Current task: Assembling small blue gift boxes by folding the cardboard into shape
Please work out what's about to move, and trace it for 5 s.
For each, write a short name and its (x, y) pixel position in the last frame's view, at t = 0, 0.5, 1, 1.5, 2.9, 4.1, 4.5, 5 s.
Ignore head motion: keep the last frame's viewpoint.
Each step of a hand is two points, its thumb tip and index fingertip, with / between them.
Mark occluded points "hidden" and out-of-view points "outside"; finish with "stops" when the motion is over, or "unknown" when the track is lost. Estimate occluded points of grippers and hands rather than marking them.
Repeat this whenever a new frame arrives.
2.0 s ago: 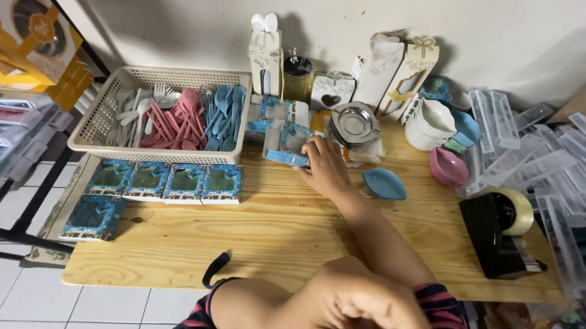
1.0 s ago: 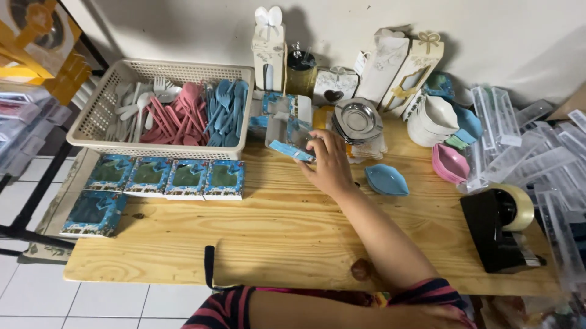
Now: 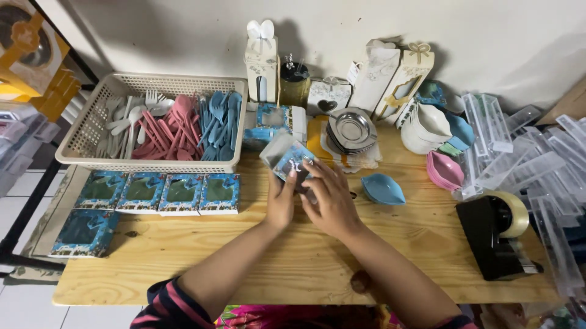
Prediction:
blue cardboard gift box: (288, 161) (310, 172) (315, 168) (313, 170) (314, 172) (315, 189) (316, 194) (312, 200)
left hand: (296, 169)/(284, 150) (296, 168)/(300, 154) (296, 165)/(303, 154) (297, 168)/(290, 151) (302, 178)/(294, 154) (305, 183)/(300, 166) (307, 183)/(301, 167) (308, 181)/(313, 173)
right hand: (302, 194)/(306, 186) (319, 176)/(325, 171) (323, 170)/(326, 167) (336, 165)/(332, 151) (325, 179)/(339, 147) (328, 179)/(323, 163) (328, 180)/(338, 166) (323, 187)/(332, 182)

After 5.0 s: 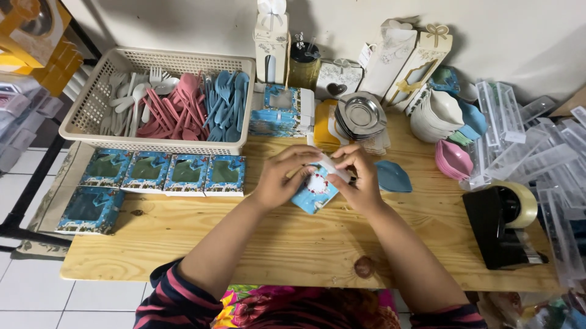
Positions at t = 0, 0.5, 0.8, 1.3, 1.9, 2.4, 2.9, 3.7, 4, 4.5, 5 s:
blue cardboard gift box: (319, 185) (315, 187) (323, 171) (324, 169) (324, 171) (321, 170) (323, 169) (321, 170) (318, 169) (319, 171) (316, 166)
left hand: (316, 166)/(322, 157) (317, 170)/(324, 166) (336, 195)/(333, 153) (331, 188)/(327, 151) (331, 187)/(328, 152) (329, 185)/(323, 149) (328, 183)/(320, 148) (327, 187)/(323, 150) (325, 185)/(323, 151) (324, 186)/(324, 151) (324, 179)/(314, 143)
right hand: (330, 172)/(339, 167) (328, 168)/(336, 161) (341, 160)/(347, 152) (347, 159)/(342, 145) (343, 161)/(342, 151) (340, 167)/(332, 147) (324, 176)/(328, 140) (328, 178)/(331, 138) (322, 181)/(329, 139) (339, 180)/(331, 140) (341, 174)/(327, 144)

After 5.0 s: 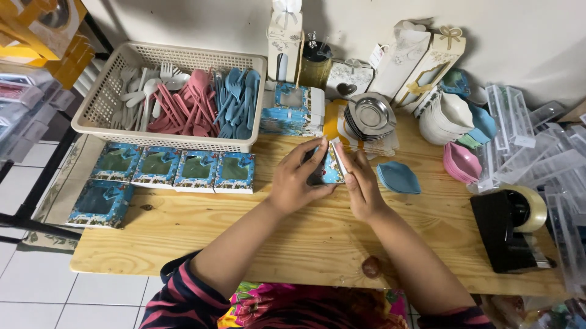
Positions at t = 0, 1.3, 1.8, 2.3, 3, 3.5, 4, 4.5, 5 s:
blue cardboard gift box: (328, 165) (340, 151) (314, 140) (294, 131) stops
blue leaf-shaped dish: (399, 177) (399, 177) (399, 177) (389, 168) (383, 158) (329, 172) (318, 169) (319, 174) (326, 181)
black thread snips: hidden (352, 176) (352, 176) (352, 176) (352, 176) (352, 176) (351, 176) (366, 153) (365, 170)
left hand: (335, 179)/(328, 142) (327, 166)/(326, 143) (302, 143)/(301, 131) (287, 146)/(274, 122) (346, 186)/(316, 149) (333, 174)/(333, 156) (315, 157)/(315, 145) (312, 157)/(316, 153) (329, 169)/(333, 166)
right hand: (353, 174)/(340, 144) (347, 163)/(355, 140) (335, 166)/(328, 161) (370, 176)/(387, 155) (363, 172)/(383, 144) (348, 163)/(347, 165) (342, 180)/(344, 170) (362, 156)/(358, 155) (340, 170)/(336, 146)

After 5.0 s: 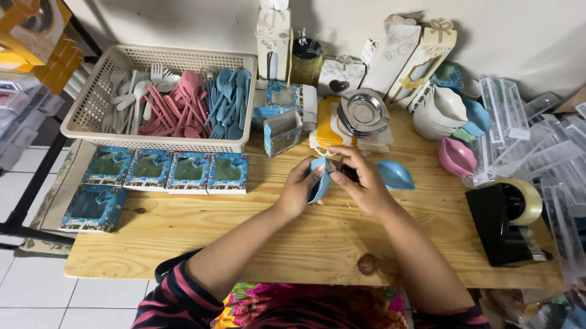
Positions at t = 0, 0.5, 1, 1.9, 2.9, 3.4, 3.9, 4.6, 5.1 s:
black thread snips: (346, 170) (349, 170) (353, 170) (351, 175) (347, 176) (346, 176) (346, 167) (336, 179) (340, 177)
right hand: (332, 168)/(327, 144) (331, 168)/(324, 155) (332, 170)/(324, 153) (335, 173)/(322, 151) (334, 176)/(322, 153) (335, 175)/(322, 159) (343, 167)/(330, 151) (329, 179)/(330, 172) (329, 175)/(331, 169)

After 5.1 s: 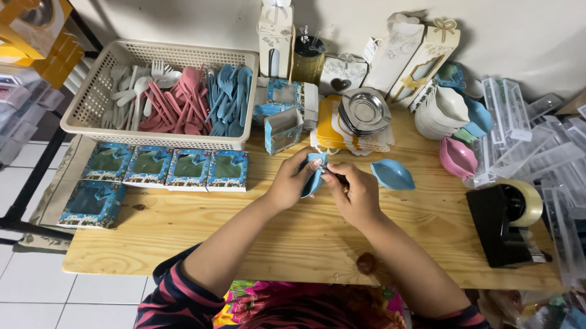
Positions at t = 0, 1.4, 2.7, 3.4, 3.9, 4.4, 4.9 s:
right hand: (328, 174)/(330, 168) (323, 179)/(327, 170) (321, 183)/(319, 171) (334, 174)/(331, 163) (319, 183)/(323, 169) (325, 179)/(324, 169) (324, 180)/(322, 169)

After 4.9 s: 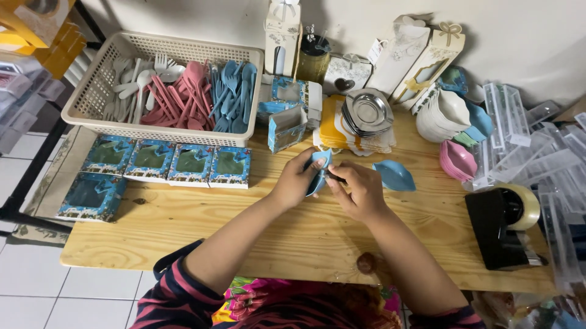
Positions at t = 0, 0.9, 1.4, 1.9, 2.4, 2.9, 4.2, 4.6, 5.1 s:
blue leaf-shaped dish: (319, 173) (314, 166) (314, 163) (311, 162) (307, 159) (319, 165) (307, 161) (308, 165) (308, 167)
black thread snips: (336, 177) (326, 179) (322, 175) (321, 173) (330, 172) (351, 152) (335, 152) (322, 171) (324, 170)
left hand: (324, 159)/(327, 164) (318, 157)/(319, 163) (318, 157)/(320, 164) (313, 152)/(315, 159) (307, 149)/(305, 155) (315, 153)/(315, 155) (312, 150)/(311, 141) (314, 157)/(313, 146) (312, 160)/(315, 148)
right hand: (330, 178)/(328, 168) (326, 183)/(323, 171) (324, 183)/(321, 171) (323, 180)/(322, 170) (323, 175)/(325, 160) (353, 157)/(341, 150) (341, 163)/(333, 149) (323, 178)/(319, 155) (325, 175)/(321, 159)

